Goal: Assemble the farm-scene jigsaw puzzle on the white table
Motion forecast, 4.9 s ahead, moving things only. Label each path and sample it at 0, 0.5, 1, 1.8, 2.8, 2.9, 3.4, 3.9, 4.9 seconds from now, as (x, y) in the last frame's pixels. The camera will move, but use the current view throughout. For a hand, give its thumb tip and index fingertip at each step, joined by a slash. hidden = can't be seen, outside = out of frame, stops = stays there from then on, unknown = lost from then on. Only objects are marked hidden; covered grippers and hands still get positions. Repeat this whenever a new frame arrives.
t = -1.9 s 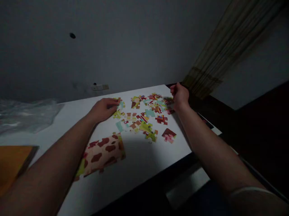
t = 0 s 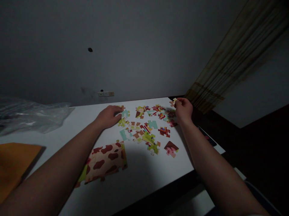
yellow-green puzzle piece: (174, 103) (175, 113) stops
right hand: (176, 101)/(175, 100) (156, 115)/(157, 117) unknown

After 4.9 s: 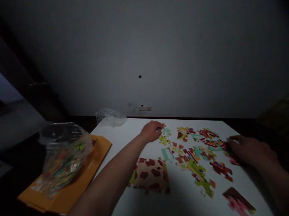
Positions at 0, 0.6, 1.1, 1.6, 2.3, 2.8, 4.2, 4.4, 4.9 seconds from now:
empty clear plastic bag: (111, 118) (108, 119) (102, 123) (106, 124) stops
left hand: (161, 130)/(164, 129) (126, 123)/(122, 121) (125, 125)/(121, 123) (163, 130)/(163, 123) (165, 135)/(165, 128) stops

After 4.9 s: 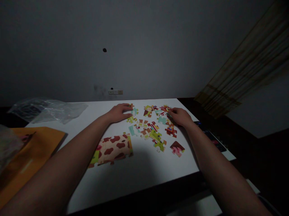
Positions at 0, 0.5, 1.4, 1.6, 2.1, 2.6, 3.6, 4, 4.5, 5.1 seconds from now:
light green puzzle piece: (131, 119) (131, 119) (131, 119) (131, 119) (131, 119) (131, 119) (123, 116) stops
orange-yellow puzzle piece: hidden hidden hidden hidden hidden (163, 113) (169, 105) (165, 110) (166, 112) (167, 114)
left hand: (132, 115)/(133, 109) (132, 115)/(133, 109) (132, 115)/(133, 109) (132, 115)/(133, 109) (132, 115)/(133, 109) (132, 115)/(131, 104) (121, 102)/(125, 102) (129, 110)/(130, 109) stops
right hand: (169, 112)/(169, 115) (168, 112)/(169, 114) (166, 114)/(166, 110) (166, 115)/(165, 113) (164, 114)/(163, 106) (162, 116)/(160, 110) (167, 106)/(167, 103) (165, 111)/(163, 110) (168, 114)/(164, 110) (168, 112)/(165, 114)

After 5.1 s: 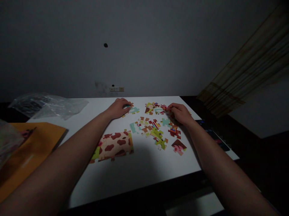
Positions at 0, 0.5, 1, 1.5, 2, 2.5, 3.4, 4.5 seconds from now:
left hand: (130, 108)/(133, 106) (130, 108)/(132, 106) (118, 96)/(122, 97) (118, 104)/(118, 101) (120, 105)/(119, 99) (119, 105)/(119, 99) stops
right hand: (170, 110)/(167, 111) (169, 110)/(166, 113) (166, 111)/(165, 112) (165, 111)/(165, 113) (168, 105)/(168, 111) unknown

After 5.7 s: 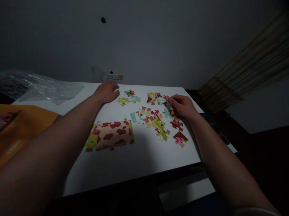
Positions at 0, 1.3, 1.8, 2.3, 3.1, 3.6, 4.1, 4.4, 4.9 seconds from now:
red and yellow striped puzzle piece: hidden hidden (196, 100) (170, 98) (165, 98) stops
left hand: (119, 92)/(119, 89) (119, 92)/(118, 89) (118, 92)/(117, 88) (118, 92)/(117, 88) (121, 91)/(121, 91) (126, 97)/(126, 92) stops
right hand: (167, 99)/(167, 103) (175, 94)/(174, 99) (211, 85)/(201, 93) (174, 92)/(169, 98) (169, 106)/(167, 101) (175, 99)/(173, 95) (175, 99)/(172, 95) (173, 100)/(171, 96) (203, 86)/(193, 91)

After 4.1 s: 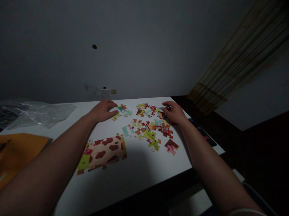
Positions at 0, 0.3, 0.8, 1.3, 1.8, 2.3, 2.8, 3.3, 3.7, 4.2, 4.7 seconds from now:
right hand: (163, 108)/(161, 105) (162, 109)/(160, 106) (184, 95)/(177, 100) (175, 97)/(172, 105) (196, 93)/(184, 99) (192, 92)/(181, 99) (189, 92)/(180, 100) (188, 92)/(179, 100) (187, 92)/(178, 100) (185, 93)/(177, 101) (183, 93)/(176, 101)

